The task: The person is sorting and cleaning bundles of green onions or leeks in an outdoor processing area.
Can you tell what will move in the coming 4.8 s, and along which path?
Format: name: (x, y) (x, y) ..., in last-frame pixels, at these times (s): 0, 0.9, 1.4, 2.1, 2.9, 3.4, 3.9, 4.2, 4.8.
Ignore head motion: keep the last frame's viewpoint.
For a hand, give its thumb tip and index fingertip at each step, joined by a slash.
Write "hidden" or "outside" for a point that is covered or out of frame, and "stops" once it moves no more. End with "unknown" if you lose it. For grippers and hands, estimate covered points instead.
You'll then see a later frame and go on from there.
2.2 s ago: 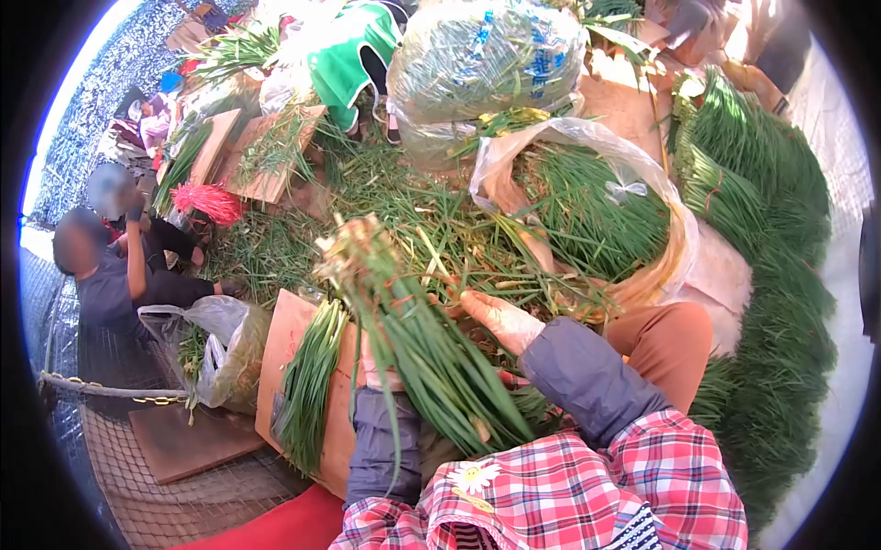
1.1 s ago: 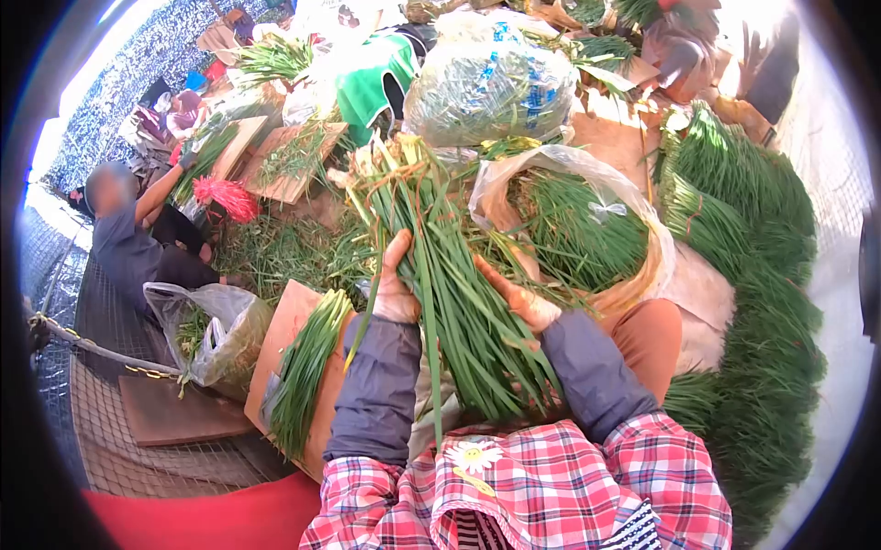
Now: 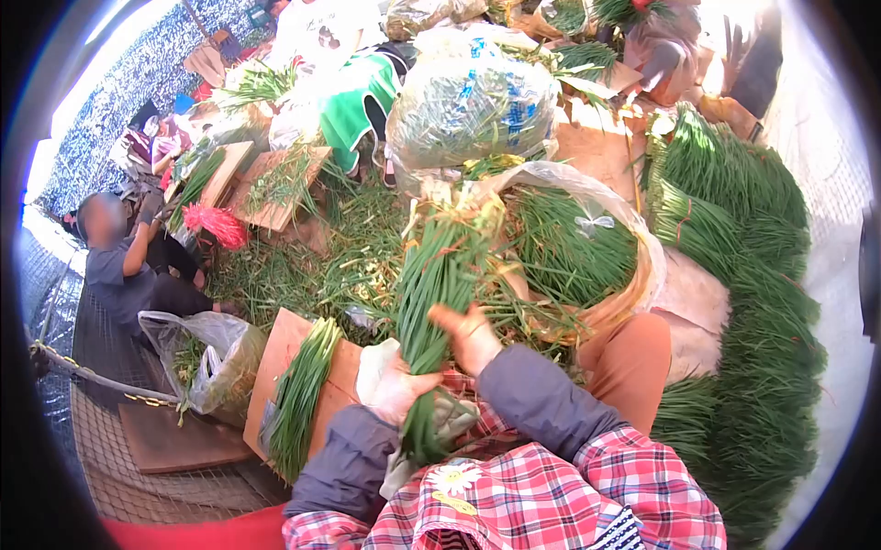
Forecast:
bunch of green chives: (435, 302) (408, 391) (423, 398) (413, 396) (411, 402) (398, 406) (400, 409) (399, 416) (394, 413)
left hand: (441, 380)/(439, 342) (374, 446)/(363, 416) (378, 456)/(370, 429) (388, 459)/(369, 429) (366, 461)/(361, 424) (351, 464)/(347, 427) (359, 468)/(355, 429) (354, 465)/(353, 425) (353, 464)/(355, 430)
right hand: (434, 311)/(436, 287) (462, 344)/(455, 327) (467, 340)/(461, 325) (465, 350)/(458, 343) (444, 334)/(441, 316) (508, 226)/(498, 230) (438, 246)/(435, 224) (436, 361)/(433, 349) (452, 241)/(447, 228)

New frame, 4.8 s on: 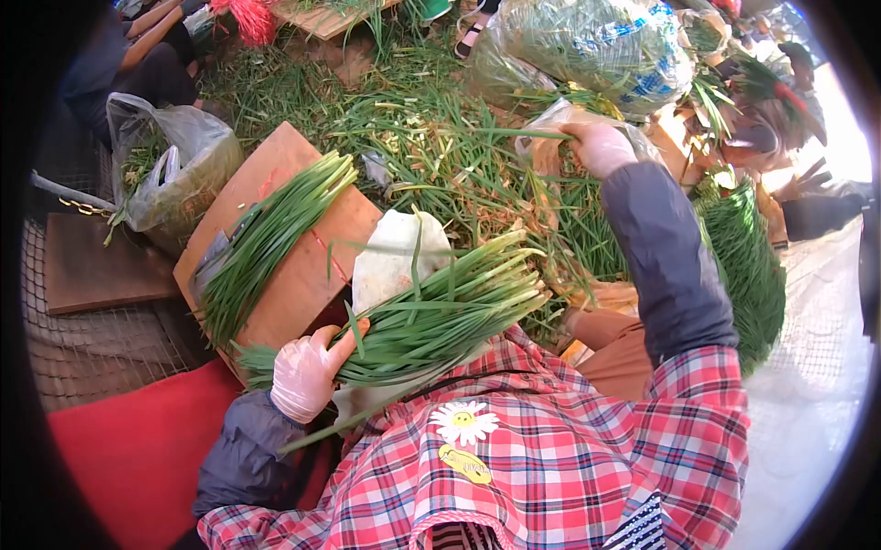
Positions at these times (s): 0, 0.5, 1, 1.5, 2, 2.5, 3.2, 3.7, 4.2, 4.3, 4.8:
bunch of green chives: (420, 316) (416, 320) (413, 315) (421, 325) (424, 322) (428, 321) (409, 246) (423, 248) (439, 260) (428, 260) (417, 252)
left hand: (335, 367)/(362, 325) (338, 366)/(358, 320) (323, 364)/(352, 310) (335, 365)/(356, 321) (332, 371)/(363, 332) (354, 368)/(354, 319) (381, 370)/(388, 336) (395, 369)/(403, 339) (411, 363)/(419, 338) (398, 369)/(405, 345) (386, 369)/(397, 340)
right hand: (565, 152)/(562, 135) (497, 254)/(489, 239) (489, 254)/(477, 243) (490, 270)/(489, 261) (533, 195)/(535, 192) (472, 278)/(466, 257) (515, 223)/(506, 216) (526, 233)/(529, 213) (567, 214)/(567, 209) (597, 207)/(598, 203) (478, 264)/(486, 258)

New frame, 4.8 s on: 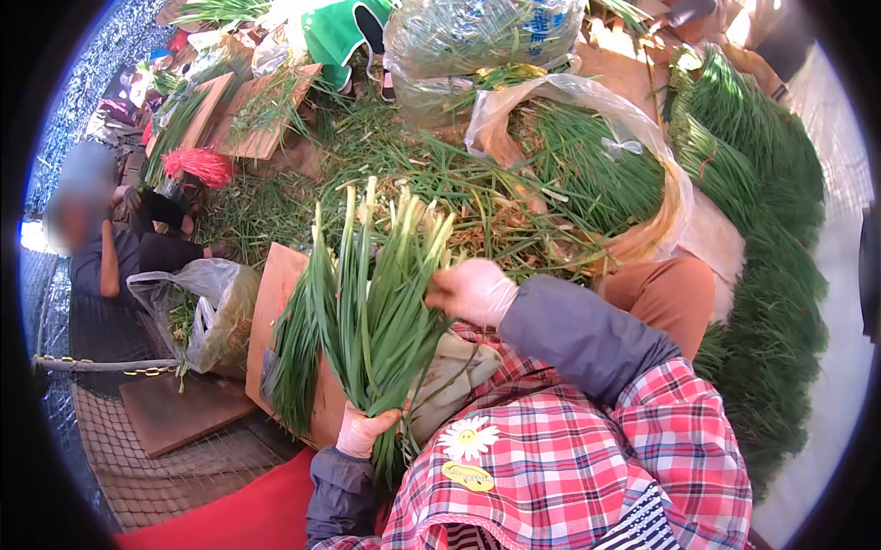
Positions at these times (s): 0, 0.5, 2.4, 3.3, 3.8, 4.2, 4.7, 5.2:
bunch of green chives: (383, 313) (390, 316) (411, 341) (422, 363) (413, 367) (409, 374) (414, 385) (408, 351)
left hand: (394, 414)/(397, 388) (389, 416)/(393, 393) (403, 426)/(400, 406) (360, 431)/(362, 395) (361, 430)/(361, 393) (360, 428)/(361, 391) (358, 428)/(362, 394) (391, 443)/(391, 419)
right hand: (430, 302)/(443, 291) (452, 266)/(451, 252) (457, 240)/(440, 241) (466, 294)/(463, 279) (465, 203)/(442, 177) (456, 244)/(449, 242) (421, 307)/(400, 311) (455, 257)/(454, 249)

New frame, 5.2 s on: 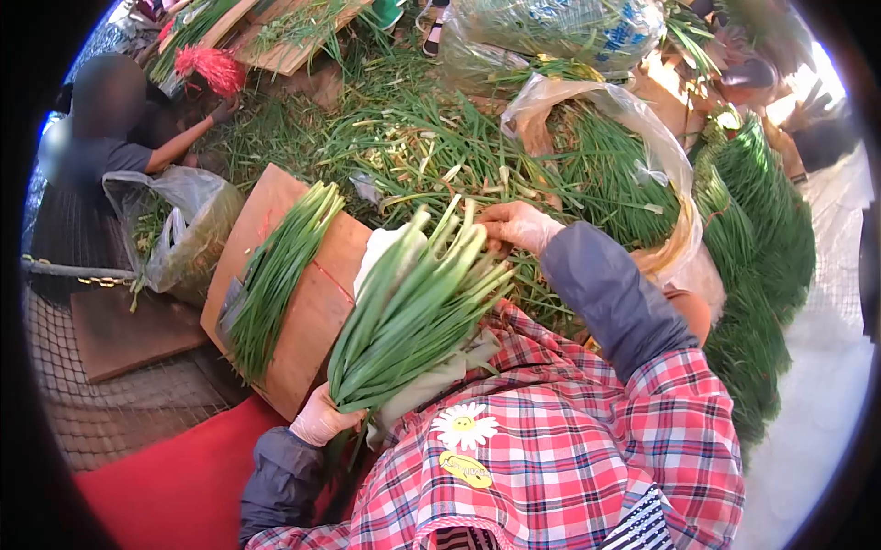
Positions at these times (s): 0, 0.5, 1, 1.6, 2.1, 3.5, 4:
left hand: (366, 415)/(368, 387) (374, 411)/(378, 395) (366, 414)/(380, 390) (381, 412)/(389, 384) (377, 409)/(385, 381) (391, 412)/(395, 391) (374, 422)/(377, 403)
right hand: (481, 229)/(478, 220) (468, 218)/(467, 215) (573, 157)/(574, 152) (464, 248)/(456, 210) (486, 291)/(478, 279) (458, 277)/(455, 265) (538, 222)/(547, 217)

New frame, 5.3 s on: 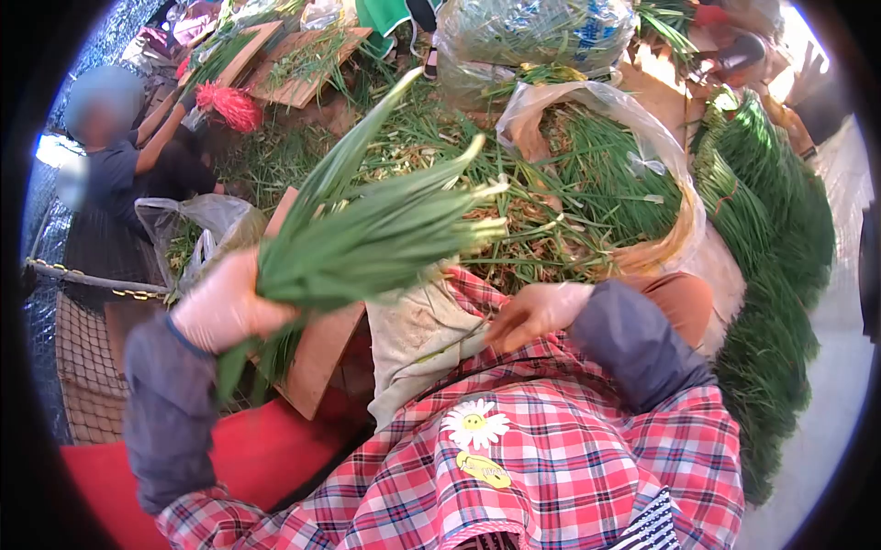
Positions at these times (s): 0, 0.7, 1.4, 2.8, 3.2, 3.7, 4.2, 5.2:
bunch of green chives: (361, 241) (490, 171) (545, 203) (478, 299) (484, 299) (471, 307) (483, 307) (464, 306)
left hand: (304, 313)/(317, 266) (427, 199)/(465, 150) (476, 365)/(498, 284) (431, 258)/(455, 190) (434, 256)/(455, 193) (429, 261)/(447, 211) (414, 244)/(451, 223) (412, 265)/(434, 208)
right hand: (511, 345)/(490, 332) (556, 183)/(469, 153) (561, 213)/(517, 212) (504, 254)/(494, 243) (470, 229)/(477, 230) (566, 99)/(565, 98) (442, 256)/(454, 230) (461, 179)/(466, 190)

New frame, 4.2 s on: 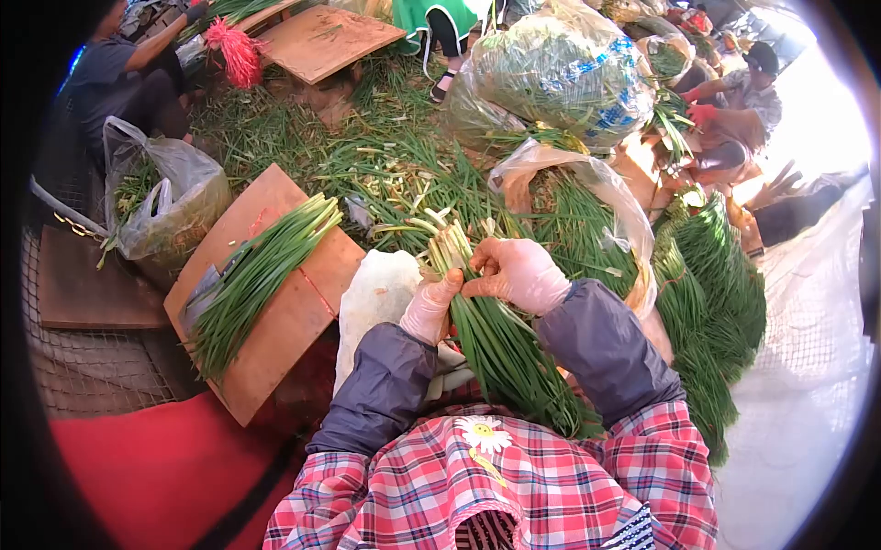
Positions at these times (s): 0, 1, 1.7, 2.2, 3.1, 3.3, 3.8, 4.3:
bunch of green chives: (498, 344) (486, 341) (493, 341) (505, 340) (499, 320) (509, 327) (508, 337) (381, 177)
left hand: (452, 271)/(474, 258) (451, 292)/(469, 240) (480, 277)/(482, 267) (496, 283)/(496, 263) (495, 291)/(501, 251) (497, 290)/(510, 258) (478, 264)/(477, 242) (233, 142)/(226, 118)
right hand: (469, 288)/(481, 266) (506, 222)/(500, 232) (530, 141)/(530, 115) (462, 265)/(457, 248) (503, 133)/(493, 101) (450, 248)/(435, 230) (483, 282)/(481, 222) (562, 329)/(543, 336)

